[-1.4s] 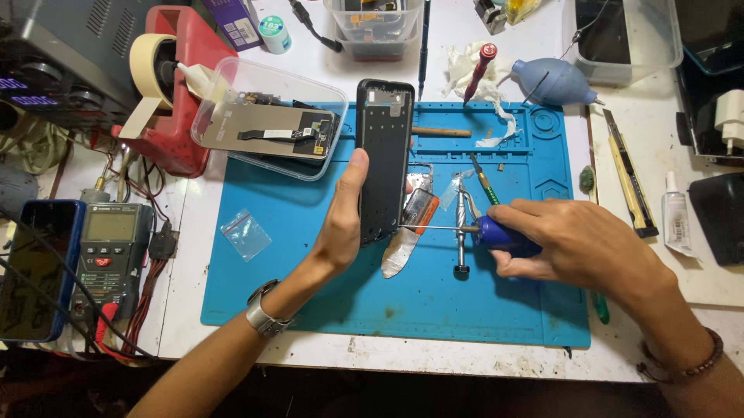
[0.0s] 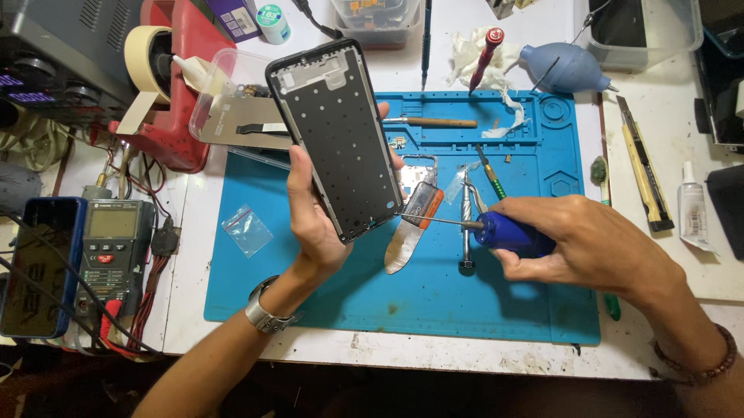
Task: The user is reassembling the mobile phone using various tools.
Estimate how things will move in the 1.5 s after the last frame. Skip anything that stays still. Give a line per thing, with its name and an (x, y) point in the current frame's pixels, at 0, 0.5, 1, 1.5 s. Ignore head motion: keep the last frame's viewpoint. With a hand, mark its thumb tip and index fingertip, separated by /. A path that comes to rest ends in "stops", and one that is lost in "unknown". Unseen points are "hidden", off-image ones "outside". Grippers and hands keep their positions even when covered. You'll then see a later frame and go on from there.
black phone frame: (335, 140) (318, 152) (308, 154) (313, 156)
blue rotary tool with thin metal shaft: (500, 231) (497, 232) (496, 230) (483, 243)
left hand: (296, 154)/(365, 110) (284, 179)/(343, 120) (274, 182)/(326, 120) (279, 182)/(330, 122)
right hand: (500, 269)/(495, 236) (492, 273)/(481, 224) (489, 263)/(481, 221) (480, 275)/(468, 231)

